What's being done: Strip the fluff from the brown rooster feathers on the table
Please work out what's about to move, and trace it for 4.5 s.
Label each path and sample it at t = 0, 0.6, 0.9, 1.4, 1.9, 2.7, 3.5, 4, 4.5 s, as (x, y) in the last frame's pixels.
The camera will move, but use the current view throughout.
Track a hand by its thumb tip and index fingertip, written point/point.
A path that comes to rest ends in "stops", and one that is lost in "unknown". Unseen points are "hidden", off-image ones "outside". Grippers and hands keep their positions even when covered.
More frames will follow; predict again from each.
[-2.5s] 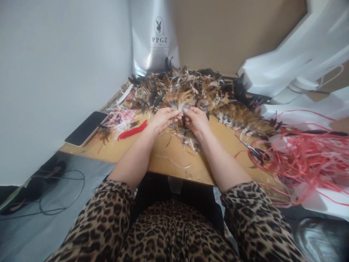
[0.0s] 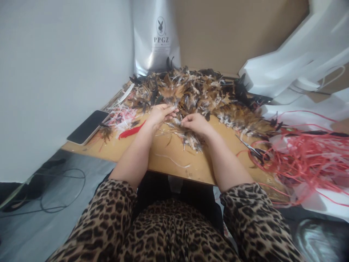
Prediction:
bunch of brown rooster feathers: (173, 96) (178, 109) (175, 100) (179, 102) (180, 102) (180, 102) (173, 97) (180, 102) (174, 99)
left hand: (176, 108)/(176, 110) (178, 118)/(176, 121) (176, 110)/(174, 113) (180, 110)/(179, 111) (180, 113)/(181, 115) (183, 114)/(182, 117) (176, 108)/(177, 109) (182, 112)/(182, 113) (177, 109)/(178, 110)
right hand: (183, 125)/(182, 126) (186, 124)/(185, 125) (188, 111)/(189, 112) (182, 108)/(185, 111) (185, 110)/(187, 112) (183, 110)/(186, 113) (191, 112)/(190, 113) (182, 115)/(184, 112) (191, 108)/(192, 106)

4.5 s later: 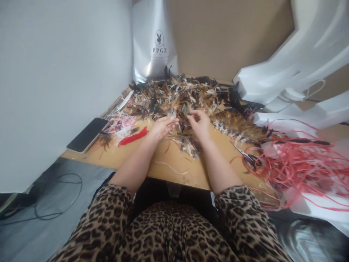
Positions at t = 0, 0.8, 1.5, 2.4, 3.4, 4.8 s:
bunch of brown rooster feathers: (172, 108) (174, 108) (178, 112) (178, 110) (179, 111) (185, 115)
left hand: (175, 118)/(176, 119) (174, 118)/(175, 118) (177, 123)/(179, 124) (178, 119)/(179, 121) (182, 122)/(181, 125) (182, 126)/(183, 127)
right hand: (188, 117)/(189, 115) (191, 117)/(188, 117) (188, 120)/(184, 119) (183, 116)/(186, 122) (181, 119)/(185, 122) (180, 121)/(189, 127)

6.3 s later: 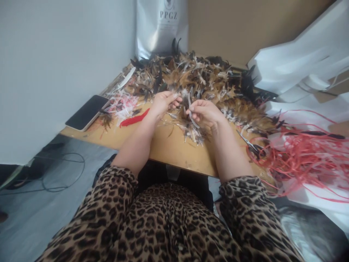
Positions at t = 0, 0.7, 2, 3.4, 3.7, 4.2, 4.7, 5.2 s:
bunch of brown rooster feathers: (178, 84) (187, 96) (186, 96) (195, 97) (191, 98) (197, 108) (193, 100) (195, 110)
left hand: (180, 93)/(179, 97) (188, 110)/(185, 113) (185, 108)/(182, 111) (191, 105)/(190, 109) (185, 104)/(186, 107) (188, 118)/(188, 122) (187, 104)/(188, 107) (185, 118)/(184, 122)
right hand: (188, 109)/(192, 109) (187, 121)/(189, 119) (190, 108)/(192, 110) (191, 106)/(193, 108) (188, 108)/(187, 111) (192, 113)/(193, 115) (189, 106)/(190, 109) (189, 112)/(190, 115)

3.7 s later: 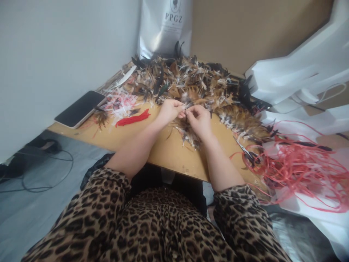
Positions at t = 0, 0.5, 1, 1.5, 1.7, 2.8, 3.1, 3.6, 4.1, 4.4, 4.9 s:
bunch of brown rooster feathers: (193, 102) (197, 112) (194, 104) (196, 114) (205, 111) (198, 106) (196, 105) (198, 115) (196, 116) stops
left hand: (186, 107)/(187, 110) (188, 121)/(187, 126) (188, 108)/(189, 110) (185, 122)/(184, 126) (193, 117)/(191, 120) (190, 114)/(188, 117) (192, 107)/(187, 113) (194, 109)/(190, 114) (188, 119)/(192, 115) (190, 116)/(189, 115) (190, 116)/(188, 115)
right hand: (188, 112)/(188, 115) (192, 117)/(193, 118) (190, 109)/(190, 112) (190, 116)/(190, 119) (193, 113)/(195, 116) (193, 109)/(196, 112) (193, 109)/(196, 112) (190, 112)/(192, 114) (187, 112)/(193, 120) (191, 108)/(194, 114) (191, 115)/(190, 112)

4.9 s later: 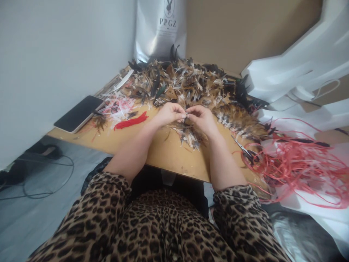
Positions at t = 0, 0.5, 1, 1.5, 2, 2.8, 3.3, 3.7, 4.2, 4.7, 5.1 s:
bunch of brown rooster feathers: (191, 119) (189, 119) (189, 121) (188, 120) (188, 120) (188, 119) (188, 118) (189, 116) (190, 116) (191, 111) (193, 103)
left hand: (187, 117)/(185, 116) (184, 114)/(182, 112) (185, 119)/(184, 115) (182, 116)/(183, 114) (181, 114)/(184, 114) (181, 114)/(182, 115) (181, 114)/(182, 115) (179, 117)/(179, 119) (188, 114)/(184, 120) (186, 116)/(185, 113) (186, 113)/(186, 109)
right hand: (187, 116)/(186, 113) (187, 117)/(187, 117) (185, 116)/(183, 114) (184, 116)/(182, 117) (184, 117)/(184, 117) (185, 115)/(185, 114) (186, 113)/(187, 115) (192, 111)/(192, 113) (189, 110)/(188, 112) (198, 102)/(198, 105) (189, 106)/(192, 111)

